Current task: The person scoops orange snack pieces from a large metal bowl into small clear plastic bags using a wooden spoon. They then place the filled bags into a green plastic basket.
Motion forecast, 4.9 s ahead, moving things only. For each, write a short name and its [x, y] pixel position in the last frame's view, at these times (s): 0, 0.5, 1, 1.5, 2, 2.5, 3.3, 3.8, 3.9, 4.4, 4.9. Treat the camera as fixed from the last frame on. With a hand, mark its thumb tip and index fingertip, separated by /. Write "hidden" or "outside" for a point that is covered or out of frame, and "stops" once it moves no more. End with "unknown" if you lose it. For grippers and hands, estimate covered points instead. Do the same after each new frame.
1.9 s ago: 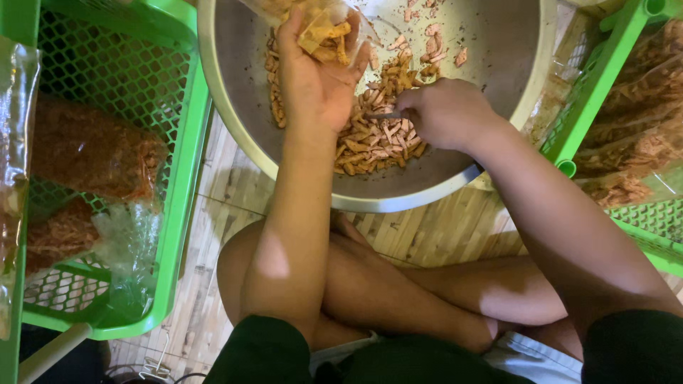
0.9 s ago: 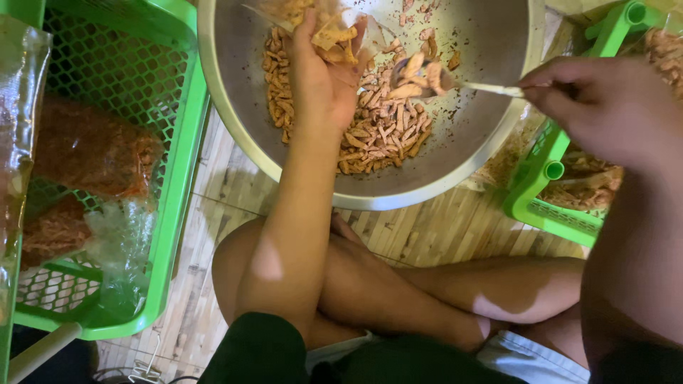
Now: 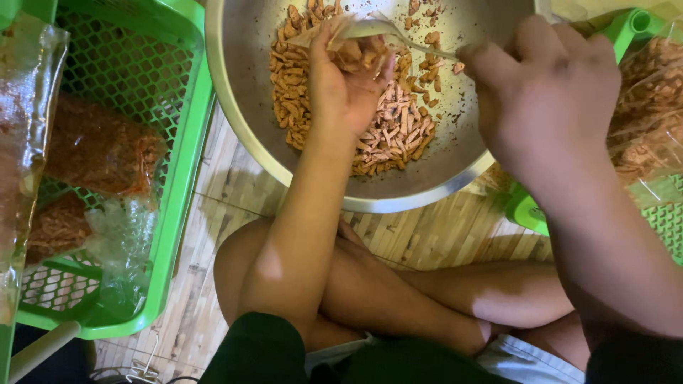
metal spoon: [418, 47] [451, 72] [445, 69] [443, 72] [479, 69] [420, 92] [423, 198] stops
small clear plastic bag: [344, 43] [348, 42] [346, 39] [338, 37] [331, 33] [336, 37] [375, 50] [431, 86] [439, 93] [449, 106] [451, 91]
left hand: [327, 25]/[352, 29] [333, 24]/[356, 21] [331, 26]/[353, 21] [321, 21]/[350, 13] [313, 21]/[334, 14] [313, 21]/[344, 13] [347, 28]/[382, 26] [403, 55]/[442, 55] [406, 59]/[449, 62] [388, 97]/[422, 102] [473, 138]/[439, 86]
right hand: [499, 58]/[473, 60] [546, 121]/[498, 91] [534, 112]/[500, 100] [515, 100]/[500, 86] [541, 89]/[518, 81] [459, 104]/[448, 99] [430, 106]/[433, 77] [474, 97]/[478, 98] [481, 108]/[486, 112] [521, 76]/[531, 96] [549, 61]/[547, 80]

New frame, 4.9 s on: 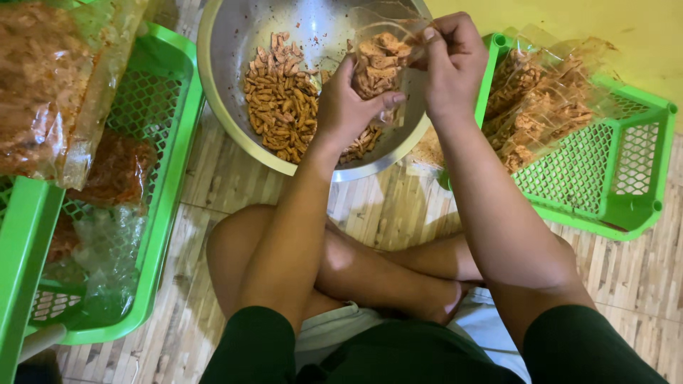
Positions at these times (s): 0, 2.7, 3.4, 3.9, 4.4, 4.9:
small clear plastic bag: [380, 62] [364, 54] [342, 52] [361, 58] [354, 66] [350, 76]
left hand: [402, 93]/[373, 66] [373, 72]/[340, 29] [354, 57]/[326, 24] [337, 56]/[340, 27] [324, 44]/[339, 47] [316, 50]/[334, 57]
right hand: [430, 30]/[432, 41] [400, 14]/[408, 11] [405, 33]/[406, 23] [390, 37]/[385, 36] [364, 63]/[362, 50] [355, 65]/[352, 58]

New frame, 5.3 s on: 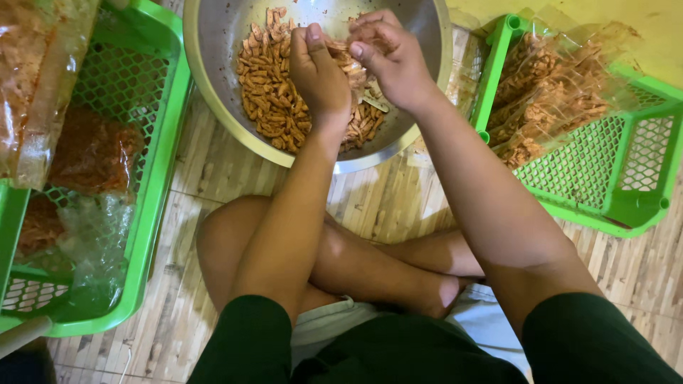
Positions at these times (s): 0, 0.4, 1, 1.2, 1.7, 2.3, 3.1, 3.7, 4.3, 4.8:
small clear plastic bag: [348, 64] [359, 66] [460, 87] [536, 96] outside outside outside [671, 165] [670, 164] [637, 159]
left hand: [310, 30]/[328, 47] [301, 29]/[323, 37] [358, 21]/[380, 39] [426, 34]/[433, 31] [535, 45]/[524, 58] [658, 77]/[650, 89] [605, 115]/[595, 121] [564, 101]/[564, 109] [557, 107]/[565, 110] [539, 96]/[546, 92]
right hand: [350, 45]/[351, 47] [361, 51]/[359, 41] [429, 41]/[428, 48] [483, 24]/[483, 37] [582, 58]/[587, 60] [624, 162]/[644, 150] [600, 164]/[579, 159] [574, 157]/[566, 155] [560, 161]/[570, 148] [555, 159]/[562, 156]

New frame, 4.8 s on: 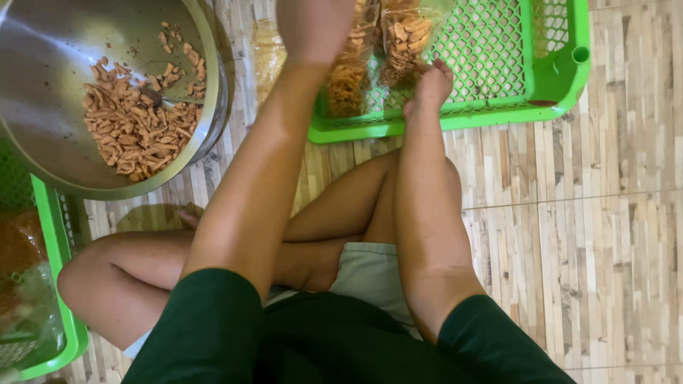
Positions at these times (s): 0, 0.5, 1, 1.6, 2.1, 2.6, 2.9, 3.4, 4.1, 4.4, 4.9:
small clear plastic bag: [406, 41] [373, 40] stops
small clear plastic bag: [268, 59] [268, 59] [268, 59] [268, 59] [272, 74] [267, 69] [270, 53] [234, 39] [127, 44] [89, 39] [80, 27]
left hand: [334, 14]/[339, 6] [272, 66]/[261, 56] [298, 118]/[256, 95] [299, 121]/[244, 87] [296, 115]/[239, 93] [270, 110]/[269, 107] [260, 97]/[252, 95] [185, 101]/[182, 86] [61, 111]/[62, 101] [49, 115]/[36, 105] [109, 118]/[29, 78]
right hand: [418, 67]/[434, 58] [429, 41]/[452, 25] [428, 44]/[446, 32] [427, 45]/[445, 33] [426, 43]/[443, 34] [427, 43]/[445, 33] [389, 41]/[404, 25] outside outside outside outside

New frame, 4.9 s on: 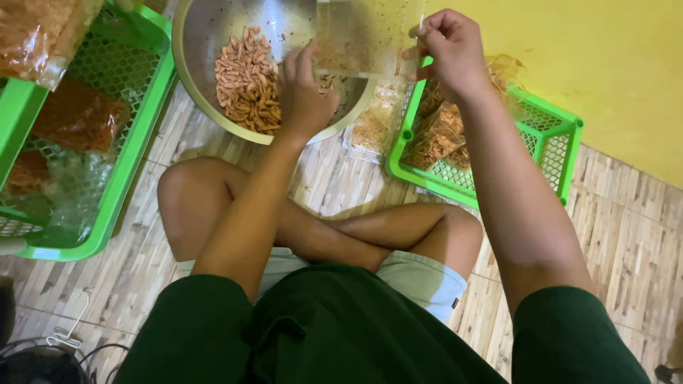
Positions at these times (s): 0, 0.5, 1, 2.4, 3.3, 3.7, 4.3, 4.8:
small clear plastic bag: [368, 38] [340, 80] [344, 71] [322, 70] [307, 68] [302, 59] [235, 47] [237, 46]
left hand: [331, 90]/[315, 42] [330, 42]/[370, 61] [326, 31]/[359, 56] [293, 38]/[335, 34] [318, 66]/[322, 62] [265, 38]/[290, 40] [190, 34]/[246, 31] [192, 32]/[249, 28]
right hand: [417, 26]/[421, 35] [348, 89]/[361, 90] [362, 81]/[372, 78] [355, 97]/[351, 99] [340, 79]/[343, 82] [320, 71]/[323, 56] [316, 93]/[318, 93] [313, 91]/[315, 92]

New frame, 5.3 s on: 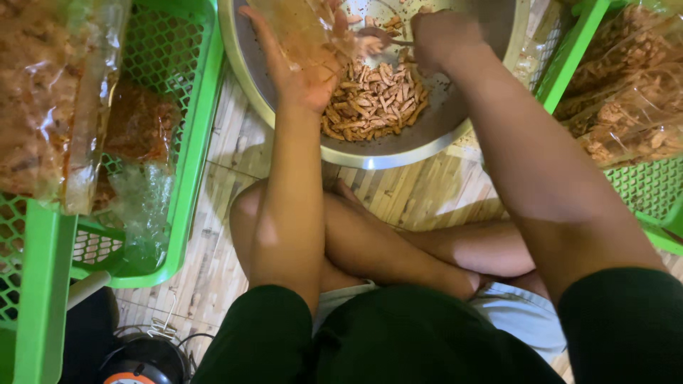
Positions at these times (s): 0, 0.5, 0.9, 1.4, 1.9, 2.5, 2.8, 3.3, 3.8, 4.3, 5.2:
metal spoon: [397, 43] [399, 71] [405, 77] [430, 69] [429, 58] [379, 47] [384, 53] [395, 70] [417, 66] [425, 69] [406, 90]
small clear plastic bag: [301, 32] [309, 33] [312, 32] [314, 27] [319, 19] [320, 23] [322, 23] [313, 19] stops
left hand: [243, 13]/[316, 0] [250, 13]/outside [263, 11]/outside [274, 10]/outside [296, 17]/[316, 11] [285, 21]/[346, 1] [282, 20]/outside [286, 14]/outside [290, 15]/[312, 3] [279, 16]/outside [271, 16]/outside
right hand: [434, 53]/[427, 40] [428, 79]/[424, 84] [419, 82]/[416, 84] [459, 64]/[453, 62] [468, 55]/[458, 46] [430, 68]/[422, 65] [438, 86]/[428, 76] [453, 114]/[441, 100] [466, 78]/[448, 74] [454, 80]/[451, 79] [432, 94]/[419, 89]

